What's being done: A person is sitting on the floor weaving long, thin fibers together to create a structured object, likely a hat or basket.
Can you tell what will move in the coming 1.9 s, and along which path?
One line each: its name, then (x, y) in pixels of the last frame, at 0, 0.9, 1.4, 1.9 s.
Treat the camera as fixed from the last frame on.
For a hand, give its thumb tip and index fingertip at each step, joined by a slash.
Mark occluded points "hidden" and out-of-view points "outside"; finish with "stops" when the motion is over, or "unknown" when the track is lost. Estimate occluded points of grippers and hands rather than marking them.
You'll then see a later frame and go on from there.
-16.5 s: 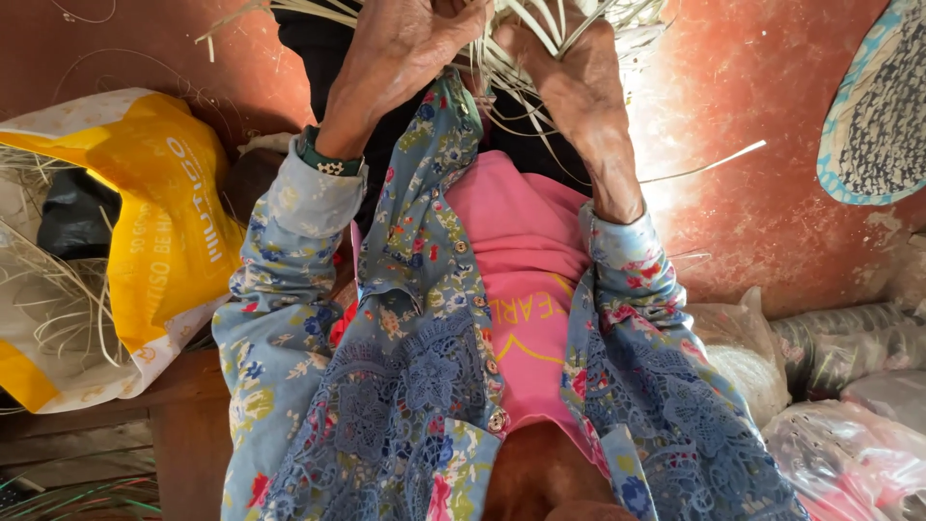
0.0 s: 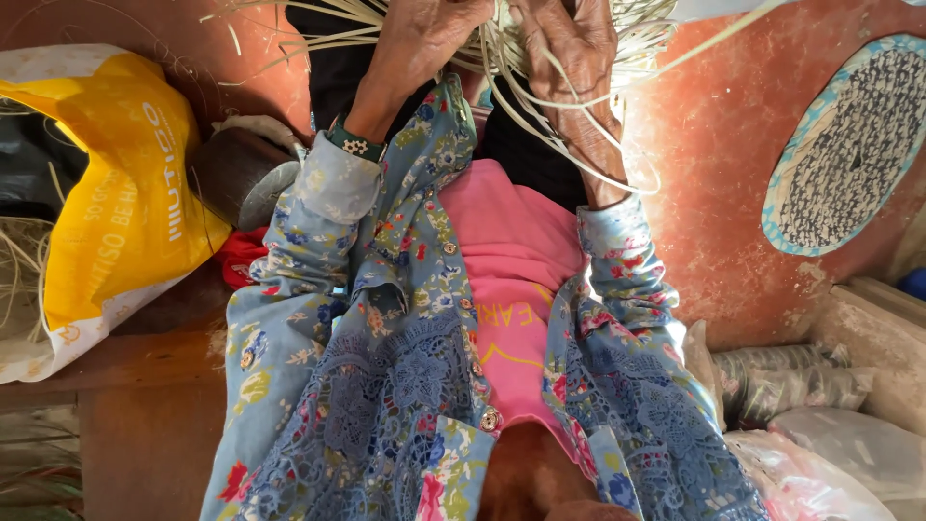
left hand: outside/(452, 7) (492, 1)/outside unknown
right hand: outside outside (517, 7)/(510, 3) (490, 38)/outside

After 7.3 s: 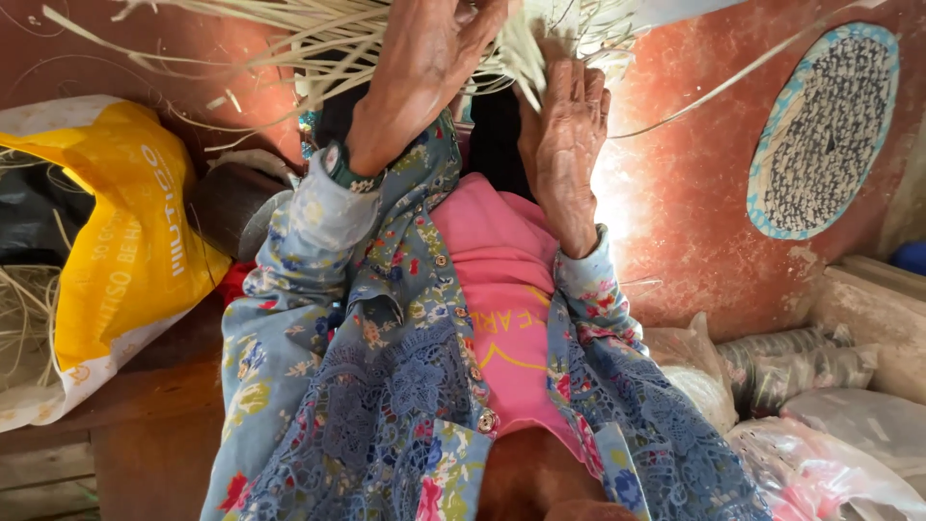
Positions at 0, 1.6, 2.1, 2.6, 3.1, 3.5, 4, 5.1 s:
partly woven straw piece with loose fibers: (532, 23) outside outside outside outside outside outside outside
right hand: (517, 83)/(549, 42) (605, 93)/(600, 32) (577, 100)/(556, 41) (554, 55)/(514, 11) (535, 55)/(504, 14) (467, 99)/(491, 20) outside unknown

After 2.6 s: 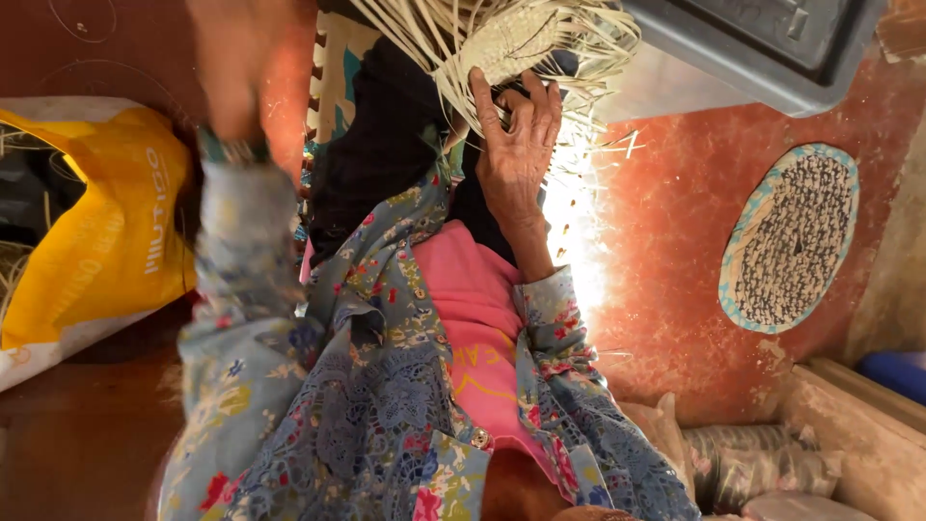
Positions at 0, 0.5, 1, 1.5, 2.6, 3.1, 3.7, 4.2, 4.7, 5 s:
partly woven straw piece with loose fibers: (514, 41) (503, 46) (491, 33) (481, 18) (442, 39) (470, 27) (448, 29) (450, 21) outside outside
left hand: outside (364, 71)/(351, 81) (453, 58)/(440, 23) (447, 65)/(438, 25) (428, 45)/(428, 32) (434, 50)/(425, 16) (441, 40)/(387, 65) (426, 30)/(402, 55) (425, 42)/(420, 27) (421, 46)/(405, 9)
right hand: (512, 115)/(478, 74) (497, 113)/(472, 75) (435, 141)/(459, 78) (439, 14)/outside unknown

